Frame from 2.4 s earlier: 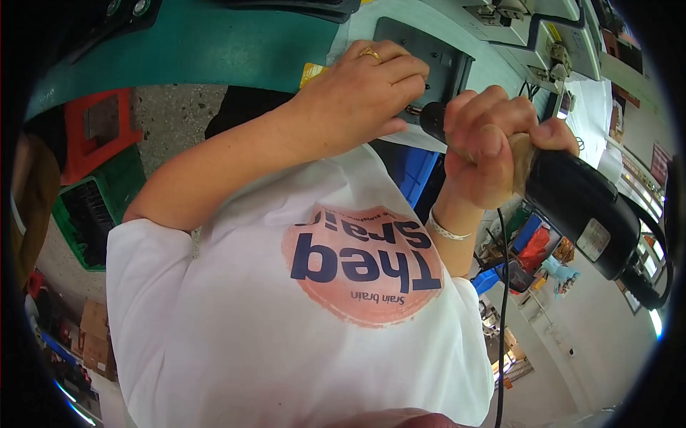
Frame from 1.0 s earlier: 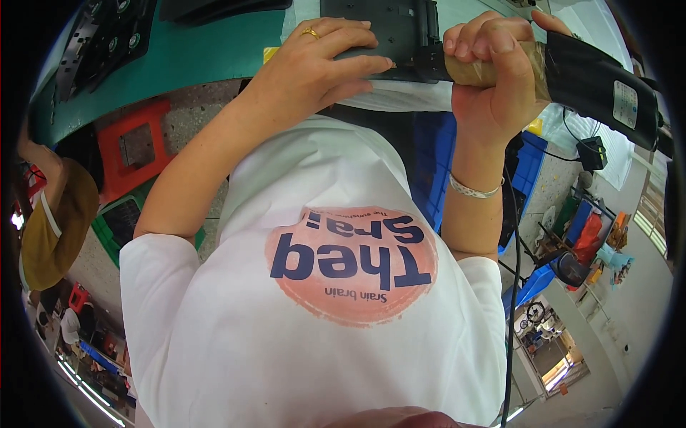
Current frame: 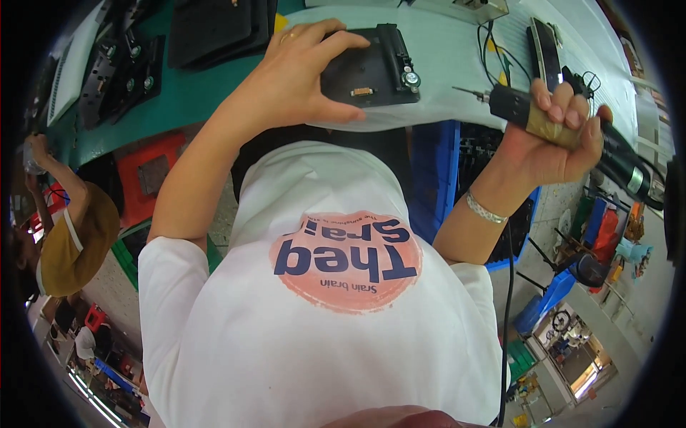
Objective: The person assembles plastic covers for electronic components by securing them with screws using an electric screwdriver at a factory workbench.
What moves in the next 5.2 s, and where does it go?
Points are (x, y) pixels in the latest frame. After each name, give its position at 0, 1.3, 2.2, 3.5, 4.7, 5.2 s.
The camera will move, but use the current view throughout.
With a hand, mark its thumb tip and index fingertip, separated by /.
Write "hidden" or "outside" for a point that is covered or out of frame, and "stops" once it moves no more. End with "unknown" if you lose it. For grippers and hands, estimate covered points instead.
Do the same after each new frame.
black electric screwdriver with taped grip: (568, 134) (551, 99) (542, 95) (531, 88) (490, 57) (544, 21)
black plastic cover plate: (359, 67) (116, 17) outside (198, 15) (208, 5) (208, 5)
black plastic cover plate: hidden hidden hidden hidden (92, 86) (107, 69)
left hand: (342, 103)/(363, 40) (81, 49)/(121, 4) outside (191, 77)/outside (142, 47)/(95, 14) (112, 98)/(85, 60)
right hand: (596, 132)/(596, 117) (555, 84)/(568, 64) (534, 75)/(549, 55) (519, 69)/(535, 50) (469, 45)/(489, 8) (553, 2)/outside

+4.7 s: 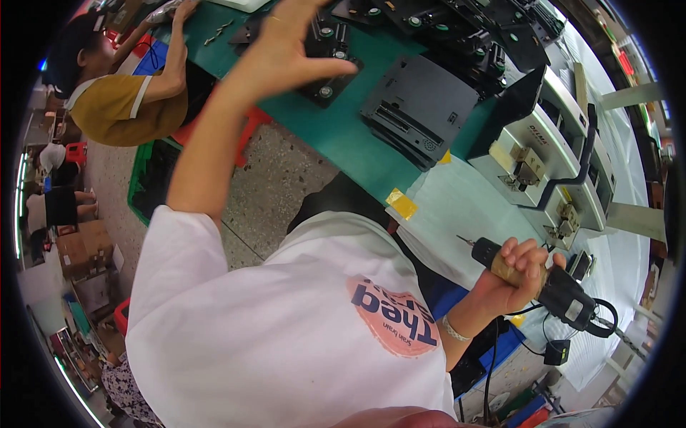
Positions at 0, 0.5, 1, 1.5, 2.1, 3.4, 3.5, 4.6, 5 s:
black electric screwdriver with taped grip: (538, 280) (582, 276) (594, 239) (596, 235) (591, 193) (555, 285) (555, 284) (561, 302) (556, 298)
black plastic cover plate: (287, 37) (296, 29) (429, 168) (451, 221) (452, 217) stops
left hand: (354, 65)/outside (276, 55)/outside (373, 207)/(436, 110) (428, 250)/(485, 209) (426, 250)/(474, 209) (442, 260)/(469, 259) (442, 261)/(469, 259) (470, 252)/(481, 244) (466, 252)/(477, 245)
right hand: (533, 268)/(561, 250) (596, 269)/(614, 254) (596, 207)/(608, 203) (599, 207)/(589, 205) (591, 143)/(609, 136) (549, 262)/(578, 243) (549, 263)/(578, 244) (575, 299)/(602, 280) (568, 300)/(592, 277)

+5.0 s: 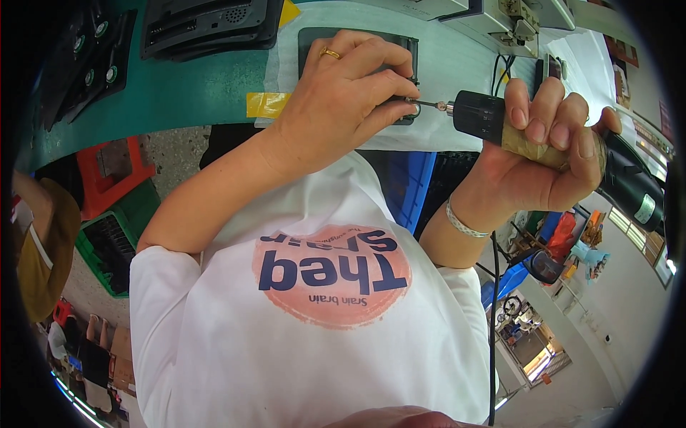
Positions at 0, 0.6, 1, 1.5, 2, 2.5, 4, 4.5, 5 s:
black electric screwdriver with taped grip: (568, 148) (565, 152) (564, 152) (567, 144) (557, 124) (552, 124) (598, 32) (606, 24) (593, 8)
left hand: (398, 112)/(408, 97) (397, 114)/(408, 101) (397, 117)/(405, 103) (393, 125)/(408, 107) (379, 126)/(407, 118) (376, 126)/(405, 117) (377, 117)/(407, 111) stops
right hand: (589, 151)/(615, 115) (581, 153)/(612, 113) (574, 155)/(613, 116) (566, 129)/(607, 93) (545, 102)/(574, 65) (516, 93)/(563, 64) unknown

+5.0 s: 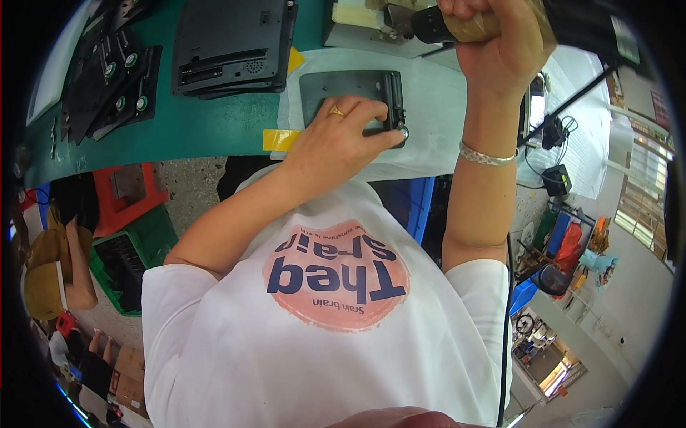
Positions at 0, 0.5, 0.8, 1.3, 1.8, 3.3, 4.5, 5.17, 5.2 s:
black electric screwdriver with taped grip: (541, 19) (535, 161) (525, 162) (517, 153) (517, 149) (590, 129) (588, 111) (585, 75) (586, 76)
left hand: (375, 147)/(396, 139) (374, 142)/(397, 133) (375, 142)/(393, 136) (375, 142)/(397, 134) (378, 144)/(399, 135) (370, 149)/(394, 137) (368, 146)/(392, 136) (370, 148)/(390, 125) (370, 148)/(390, 122)
right hand: outside (509, 145)/(545, 105) (499, 142)/(537, 109) (480, 132)/(520, 90) (466, 112)/(522, 99) (581, 89)/(607, 95) (572, 76)/(583, 77) (566, 36)/(584, 25) (569, 39)/(586, 28)

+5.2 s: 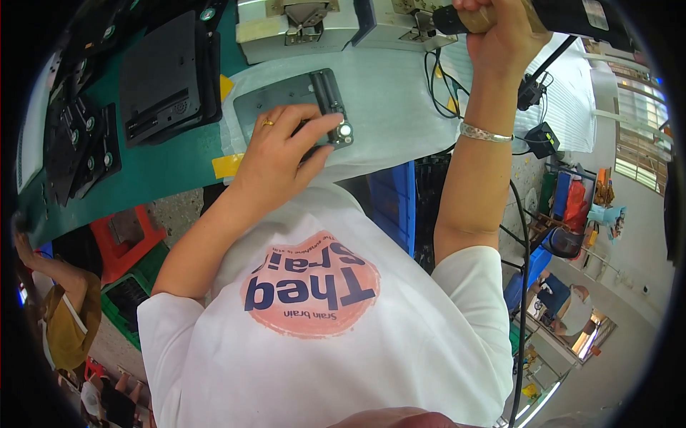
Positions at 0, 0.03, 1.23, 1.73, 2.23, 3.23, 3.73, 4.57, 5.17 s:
black electric screwdriver with taped grip: (533, 13) (534, 14) (419, 107) (394, 84) (382, 107) (570, 83) (549, 50) (545, 28) (543, 31)
left hand: (322, 151)/(335, 124) (322, 152)/(334, 121) (303, 164)/(306, 146) (305, 162)/(303, 147) (308, 163)/(304, 146) (301, 167)/(297, 148) (299, 166)/(294, 150) (296, 163)/(291, 140) (297, 166)/(288, 145)
right hand: outside outside (365, 111)/(384, 47) (320, 95)/(337, 30) (321, 112)/(350, 70) (540, 37)/(575, 38) (511, 12)/(515, 18) outside outside

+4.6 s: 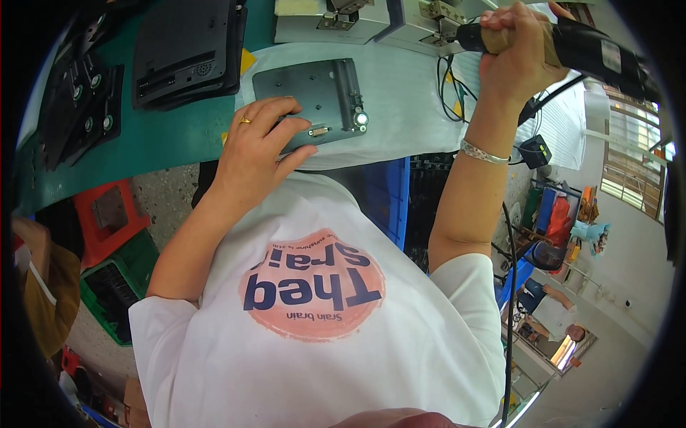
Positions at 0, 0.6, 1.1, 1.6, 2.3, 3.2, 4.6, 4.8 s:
black electric screwdriver with taped grip: (552, 45) (549, 47) (548, 39) (548, 48) (411, 101) (396, 106) (504, 125) (505, 129)
black plastic cover plate: (310, 103) (308, 105) (309, 103) (308, 104) (309, 98) (309, 100) (307, 107) (321, 92)
left hand: (303, 151)/(301, 126) (304, 153)/(298, 130) (304, 153)/(298, 130) (305, 152)/(300, 129) (315, 150)/(305, 125) (317, 148)/(311, 116) (291, 149)/(312, 130) (291, 120)/(311, 101)
right hand: (522, 1)/outside (526, 9)/(551, 4) (524, 4)/outside (517, 18)/(527, 16) (361, 96)/(410, 31) (329, 94)/(387, 57) (493, 106)/(511, 85) (496, 109)/(513, 91)

